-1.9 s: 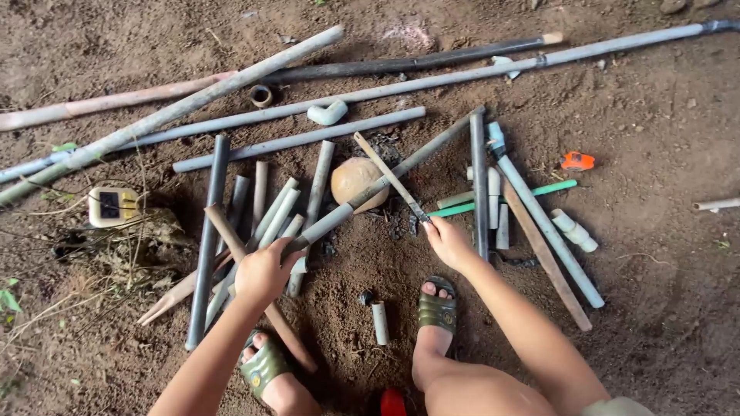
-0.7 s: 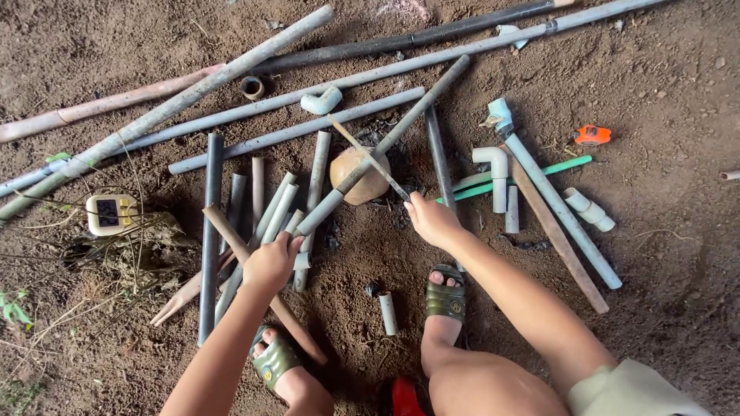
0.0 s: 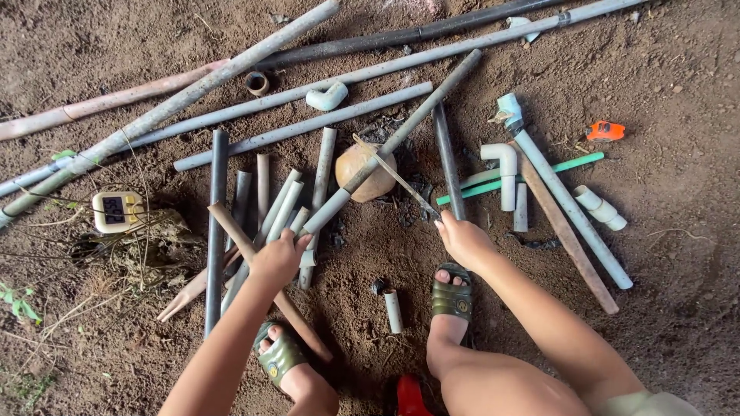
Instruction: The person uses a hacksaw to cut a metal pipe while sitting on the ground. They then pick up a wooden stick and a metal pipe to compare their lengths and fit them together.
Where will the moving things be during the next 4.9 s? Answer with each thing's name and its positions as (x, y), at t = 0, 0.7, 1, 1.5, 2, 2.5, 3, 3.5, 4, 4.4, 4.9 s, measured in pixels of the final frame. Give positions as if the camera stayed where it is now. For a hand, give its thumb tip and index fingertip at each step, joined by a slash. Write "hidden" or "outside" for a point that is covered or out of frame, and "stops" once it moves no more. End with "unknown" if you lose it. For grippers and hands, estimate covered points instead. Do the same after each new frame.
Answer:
long weathered grey pipe: (350, 187) (367, 171) (371, 188) (352, 178) (350, 185) (350, 181) (351, 181) (353, 179) (350, 187) (361, 194) (347, 185)
hacksaw blade: (397, 176) (398, 173) (410, 193) (387, 176) (391, 178) (407, 192) (419, 198) (402, 153) (375, 168) (388, 181) (367, 158)
left hand: (311, 237)/(291, 245) (353, 205)/(336, 206) (360, 218)/(341, 214) (346, 200)/(326, 206) (346, 201)/(326, 208) (346, 198)/(324, 207) (347, 196)/(328, 206) (347, 205)/(326, 207) (346, 211)/(325, 198) (347, 222)/(331, 203) (339, 214)/(322, 204)
right hand: (437, 229)/(441, 225) (440, 223)/(443, 216) (448, 238)/(451, 231) (427, 226)/(432, 221) (434, 229)/(437, 221) (440, 244)/(449, 233) (463, 257)/(468, 248) (453, 209)/(455, 211) (414, 211)/(421, 211) (426, 226)/(430, 226) (405, 198)/(413, 198)

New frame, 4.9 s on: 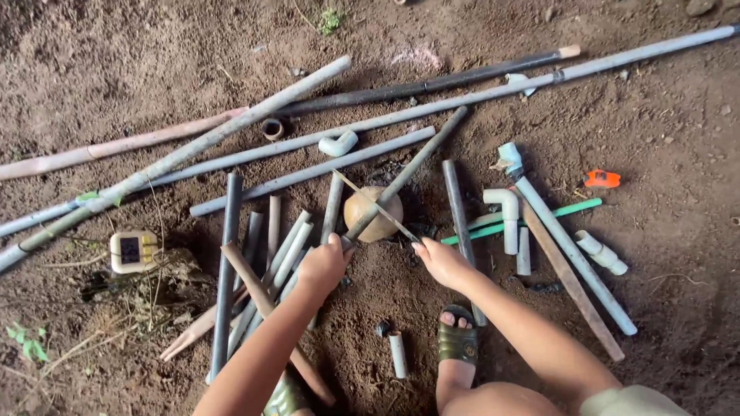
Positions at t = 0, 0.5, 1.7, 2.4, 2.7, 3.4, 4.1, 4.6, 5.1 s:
long weathered grey pipe: (356, 230) (360, 231) (359, 232) (353, 219) (356, 218) (356, 216) (353, 213) stops
hacksaw blade: (377, 207) (412, 239) (388, 220) (402, 227) (389, 214) (389, 217) (376, 205) (393, 224) (383, 215)
left hand: (348, 258)/(332, 248) (355, 254)/(334, 257) (356, 254)/(334, 260) (347, 242)/(325, 243) (347, 242)/(324, 240) (347, 243)/(324, 239) (343, 239)/(321, 238) stops
right hand: (414, 247)/(421, 245) (444, 272)/(449, 272) (425, 264)/(433, 261) (440, 267)/(450, 269) (427, 259)/(427, 275) (426, 263)/(430, 279) (410, 249)/(413, 265) (432, 269)/(437, 284) (422, 261)/(424, 271)

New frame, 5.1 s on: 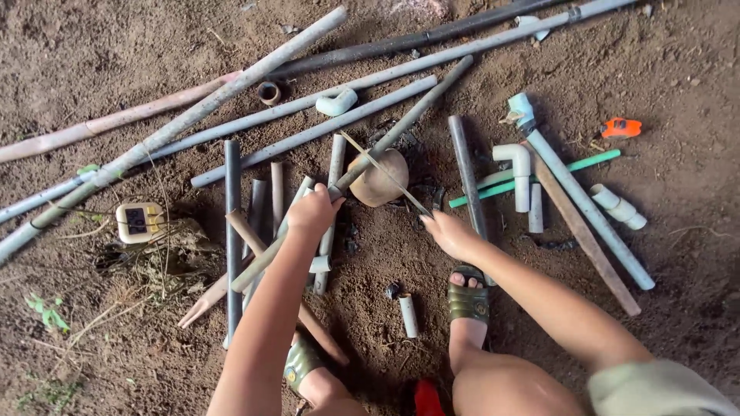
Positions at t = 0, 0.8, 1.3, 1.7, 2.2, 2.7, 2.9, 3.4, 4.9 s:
long weathered grey pipe: (351, 174) (349, 175) (351, 170) (351, 171) (355, 176) (354, 176) (351, 177) (353, 179) (363, 187)
hacksaw blade: (385, 173) (377, 167) (398, 183) (376, 165) (361, 152) (365, 154) (391, 178) (381, 171) (387, 170)
left hand: (343, 200)/(321, 200) (340, 199)/(319, 199) (341, 200)/(319, 200) (324, 215)/(332, 200) (342, 203)/(321, 204) (342, 206)/(321, 202) (342, 201)/(321, 203) (336, 220)/(332, 207) (357, 212)/(339, 211)
right hand: (427, 218)/(429, 229) (414, 214)/(416, 228) (437, 228)/(446, 242) (415, 214)/(420, 227) (394, 193)/(398, 208) (388, 190)/(396, 204) (430, 223)/(436, 239) (422, 220)/(425, 235) (429, 218)/(435, 231)

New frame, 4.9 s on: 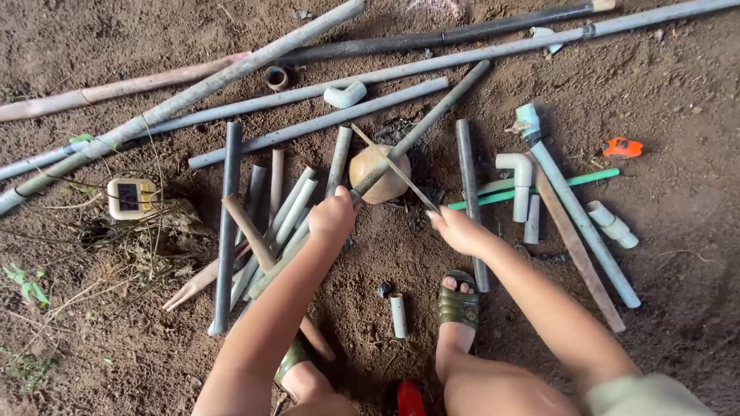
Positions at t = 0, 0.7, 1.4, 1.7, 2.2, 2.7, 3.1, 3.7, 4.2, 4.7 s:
hacksaw blade: (394, 168) (381, 154) (392, 164) (392, 165) (425, 193) (412, 180) (400, 166) (395, 165) (396, 167) (400, 172)
left hand: (360, 207)/(341, 205) (361, 206)/(341, 207) (362, 204)/(342, 203) (363, 203)/(343, 203) (363, 205)/(341, 203) (358, 202)/(335, 187) (362, 205)/(340, 201) (363, 208)/(343, 204) (368, 210)/(347, 208) (376, 212)/(366, 223)
right hand: (432, 220)/(437, 233) (417, 201)/(420, 215) (430, 217)/(429, 229) (431, 215)/(434, 225) (457, 230)/(462, 243) (454, 221)/(453, 239) (442, 206)/(438, 235) (434, 204)/(431, 231) (437, 206)/(440, 233) (444, 209)/(444, 237)

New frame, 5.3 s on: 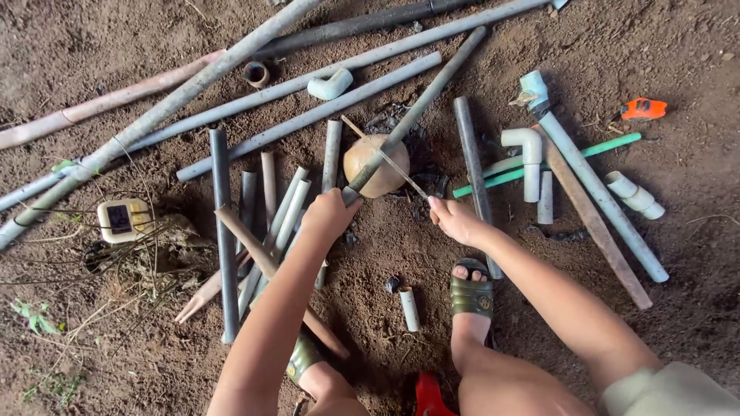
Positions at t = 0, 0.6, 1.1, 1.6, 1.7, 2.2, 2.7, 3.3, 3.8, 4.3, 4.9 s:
long weathered grey pipe: (362, 178) (368, 173) (365, 175) (365, 176) (365, 176) (365, 178) (364, 179) (368, 184) (364, 189) (358, 195) (359, 194)
hacksaw blade: (386, 158) (391, 165) (378, 155) (397, 170) (382, 158) (376, 153) (382, 156) (382, 155) (384, 160) (387, 165) (418, 188)
left hand: (359, 200)/(339, 206) (360, 183)/(342, 215) (358, 181)/(342, 211) (358, 180)/(343, 212) (359, 180)/(343, 212) (361, 182)/(344, 210) (367, 187)/(343, 216) (358, 207)/(346, 215) (355, 209)/(346, 217) (347, 218)/(344, 225) (353, 211)/(350, 219)
right hand: (434, 198)/(437, 227) (440, 203)/(443, 233) (427, 192)/(432, 222) (447, 209)/(452, 241) (431, 195)/(435, 227) (422, 190)/(429, 223) (431, 194)/(427, 227) (431, 194)/(432, 224) (435, 195)/(439, 227) (435, 206)/(445, 237) (459, 223)/(463, 254)

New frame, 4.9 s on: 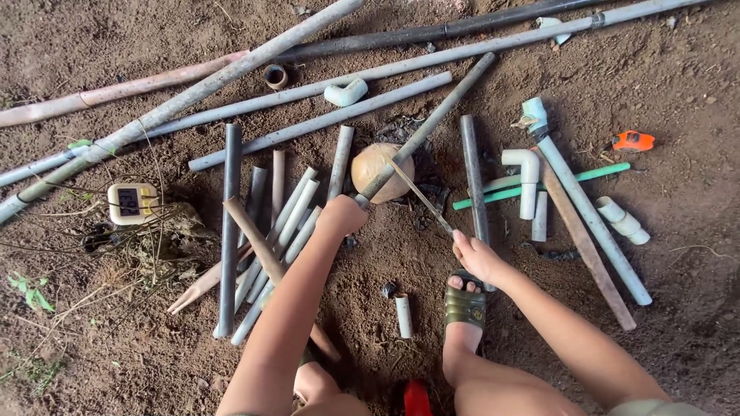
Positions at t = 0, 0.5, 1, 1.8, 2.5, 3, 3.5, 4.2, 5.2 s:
hacksaw blade: (421, 196) (421, 198) (394, 170) (400, 177) (407, 181) (418, 194) (419, 193) (402, 176) (419, 192)
right hand: (458, 232)/(460, 262) (454, 236)/(460, 264) (435, 215)/(438, 242) (438, 220)/(444, 248) (448, 220)/(451, 252) (459, 232)/(463, 261) (459, 229)/(462, 258) (442, 217)/(445, 247) (455, 226)/(458, 253)

